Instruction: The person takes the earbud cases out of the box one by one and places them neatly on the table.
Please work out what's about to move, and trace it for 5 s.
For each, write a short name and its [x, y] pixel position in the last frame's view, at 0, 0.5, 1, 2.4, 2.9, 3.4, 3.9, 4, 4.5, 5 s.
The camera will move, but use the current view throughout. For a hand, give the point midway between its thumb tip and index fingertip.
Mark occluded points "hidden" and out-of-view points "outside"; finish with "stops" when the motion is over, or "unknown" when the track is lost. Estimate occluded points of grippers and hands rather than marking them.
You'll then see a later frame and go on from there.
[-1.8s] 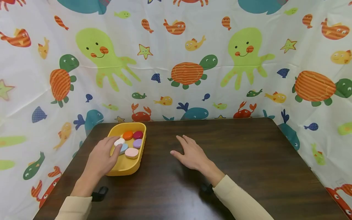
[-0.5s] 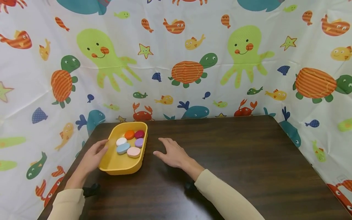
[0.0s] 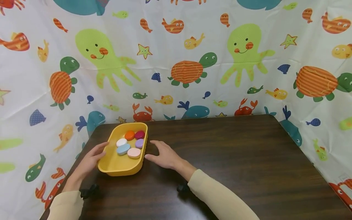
yellow plastic box: [124, 149] [124, 149] [124, 149] [133, 148] [138, 148] [143, 148] [149, 148] [149, 148] [153, 148] [157, 148]
pink earbud case: [134, 153] [134, 153] [134, 153] [143, 152] [148, 152] [153, 152] [158, 152] [159, 151] [162, 151] [165, 152]
light blue earbud case: [123, 149] [123, 149] [123, 149] [132, 148] [136, 148] [141, 148] [147, 148] [147, 148] [151, 148] [154, 148]
left hand: [98, 145] [99, 145] [99, 146] [108, 147] [114, 147] [119, 147] [124, 147] [125, 146] [128, 147] [132, 147]
right hand: [138, 147] [132, 148] [130, 149] [139, 148] [145, 148] [150, 148] [155, 148] [156, 147] [159, 148] [163, 148]

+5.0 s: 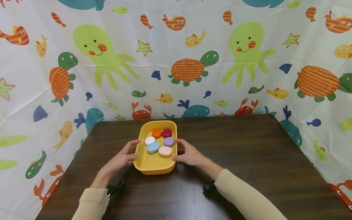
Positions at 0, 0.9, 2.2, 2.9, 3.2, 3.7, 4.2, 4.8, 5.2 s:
pink earbud case: [165, 151] [169, 153] [167, 153] hidden hidden hidden [160, 159] [161, 156] [162, 153]
right hand: [162, 147] [166, 149] [155, 149] [155, 156] [153, 158] [152, 156] [150, 157] [148, 157] [149, 154]

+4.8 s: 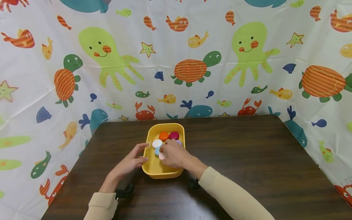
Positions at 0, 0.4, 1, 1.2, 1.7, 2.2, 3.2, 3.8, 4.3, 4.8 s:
pink earbud case: [163, 156] [164, 153] [169, 147] [170, 145] [175, 142] [181, 137] [191, 133] [193, 137] stops
right hand: [151, 156] [152, 153] [157, 148] [159, 146] [162, 142] [168, 138] [178, 133] [181, 136] stops

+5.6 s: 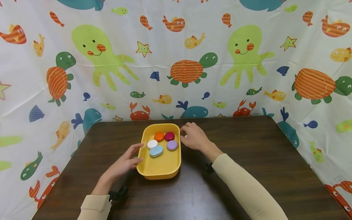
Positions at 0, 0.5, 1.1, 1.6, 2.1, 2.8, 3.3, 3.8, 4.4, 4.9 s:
light blue earbud case: [156, 151] [156, 151] [156, 151] [156, 151] [156, 151] [154, 154] [154, 156] [155, 159] [155, 161] [155, 158]
right hand: [170, 134] [165, 135] [156, 140] [150, 143] [146, 149] [143, 155] [143, 156] stops

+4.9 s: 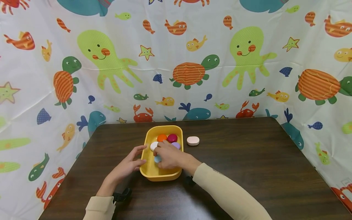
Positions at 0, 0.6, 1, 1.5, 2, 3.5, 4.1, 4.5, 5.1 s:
light blue earbud case: [158, 159] [160, 155] [163, 150] [168, 145] [175, 140] [197, 131] [202, 136] [204, 139] [204, 139]
right hand: [147, 159] [148, 156] [151, 151] [157, 145] [162, 141] [184, 132] [190, 136] [191, 139] [192, 140]

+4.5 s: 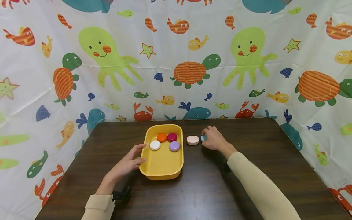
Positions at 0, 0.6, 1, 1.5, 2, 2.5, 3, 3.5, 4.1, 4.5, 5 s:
right hand: [191, 138] [192, 139] [192, 139] [191, 136] [185, 133] [178, 133] [170, 134] [164, 138] [159, 140] [156, 141] [154, 145]

